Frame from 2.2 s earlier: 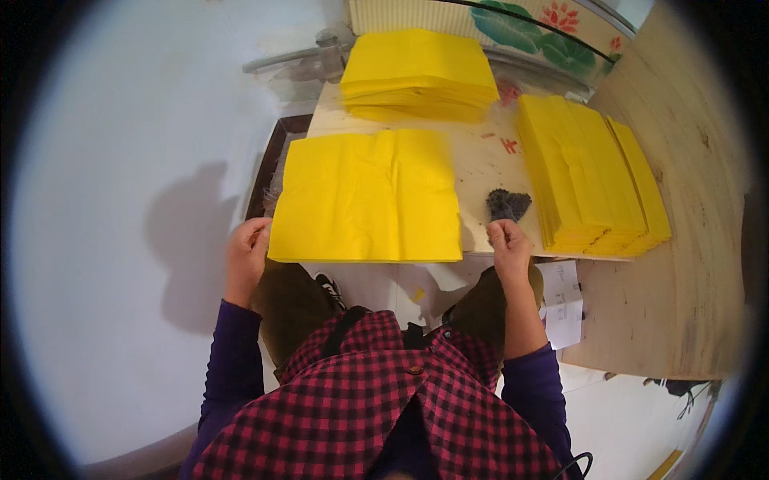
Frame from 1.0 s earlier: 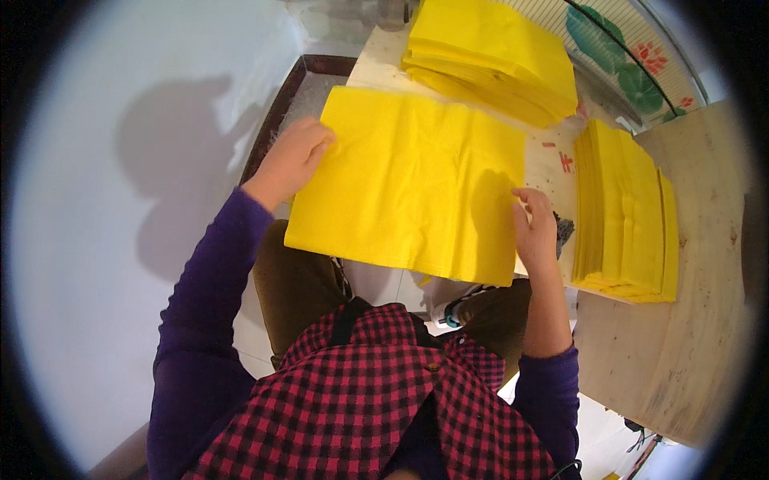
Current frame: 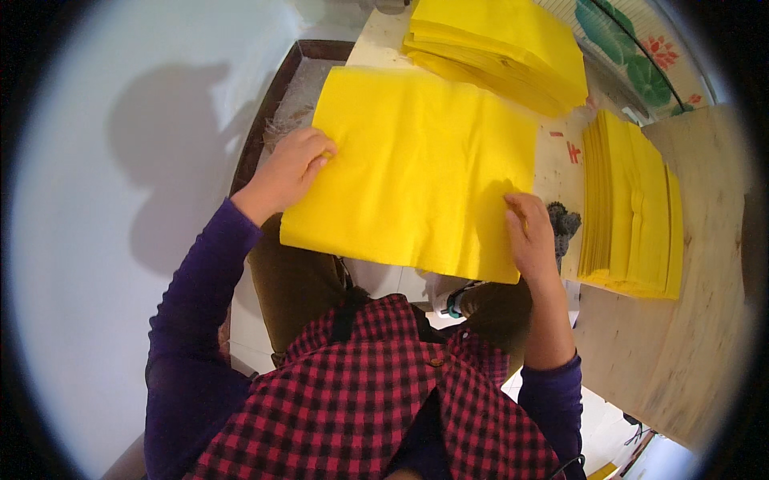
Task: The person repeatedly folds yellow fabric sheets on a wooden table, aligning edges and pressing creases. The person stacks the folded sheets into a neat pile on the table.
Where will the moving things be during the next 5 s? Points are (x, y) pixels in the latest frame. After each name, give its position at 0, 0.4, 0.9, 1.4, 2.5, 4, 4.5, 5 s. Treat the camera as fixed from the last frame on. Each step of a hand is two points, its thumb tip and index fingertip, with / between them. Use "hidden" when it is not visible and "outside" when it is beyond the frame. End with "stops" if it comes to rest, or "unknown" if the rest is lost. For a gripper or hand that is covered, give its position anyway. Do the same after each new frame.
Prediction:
left hand: (319, 154)/(328, 146) (312, 155)/(323, 146) (312, 167)/(323, 156) (317, 164)/(327, 155) (312, 162)/(318, 155) (302, 204)/(308, 184) (299, 197)/(305, 187) (299, 193)/(301, 184)
right hand: (516, 205)/(516, 192) (520, 207)/(520, 195) (519, 202)/(520, 190) (516, 199)/(517, 186) (519, 198)/(520, 187) (504, 234)/(507, 216) (506, 232)/(509, 221) (516, 242)/(522, 229)

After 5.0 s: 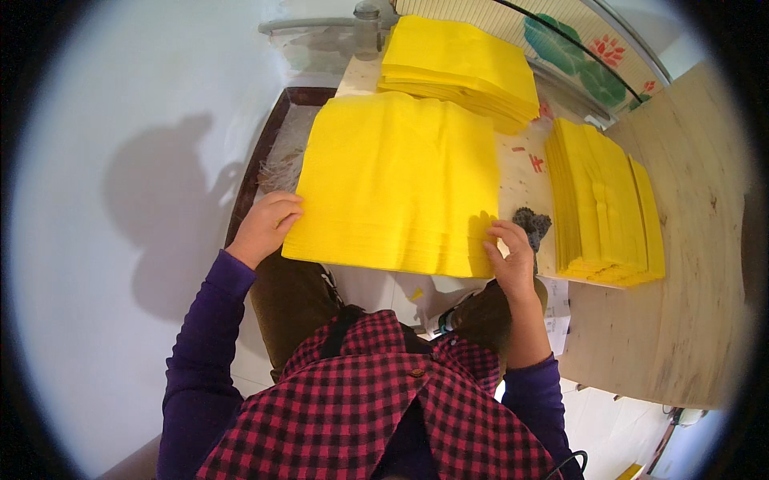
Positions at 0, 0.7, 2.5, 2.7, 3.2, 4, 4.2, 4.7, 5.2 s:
right hand: (489, 245)/(492, 232) (479, 239)/(481, 228) (465, 233)/(466, 226) (465, 233)/(465, 227) (467, 234)/(467, 228) (466, 241)/(467, 235) (464, 242)/(466, 235) (458, 247)/(464, 235) (454, 246)/(458, 236)

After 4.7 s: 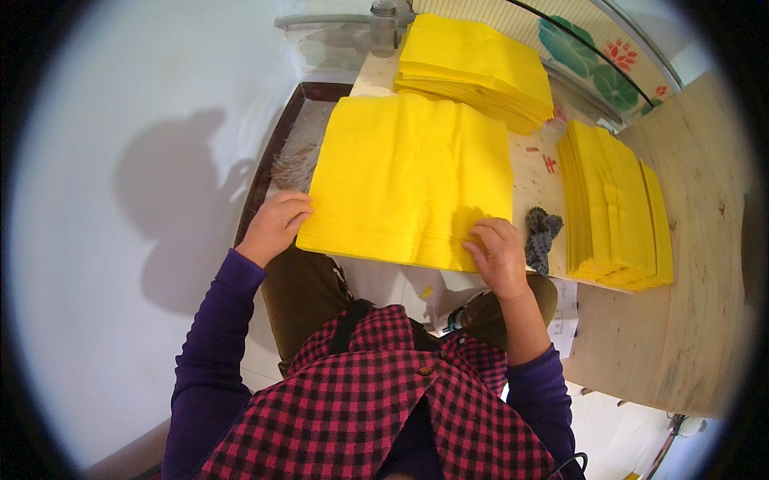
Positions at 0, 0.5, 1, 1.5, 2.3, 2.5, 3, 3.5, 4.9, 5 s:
stack of yellow fabric sheets: (411, 181) (410, 181) (409, 181) (408, 181) (405, 181) (405, 182) (412, 181) (439, 183) (415, 181) (413, 182)
right hand: (471, 244)/(477, 232) (467, 242)/(471, 233) (455, 245)/(457, 230) (454, 241)/(455, 232) (456, 245)/(455, 236) (456, 246)/(456, 238) (477, 251)/(481, 237) (531, 263)/(533, 254) (503, 205)/(499, 188) (500, 204)/(496, 187)

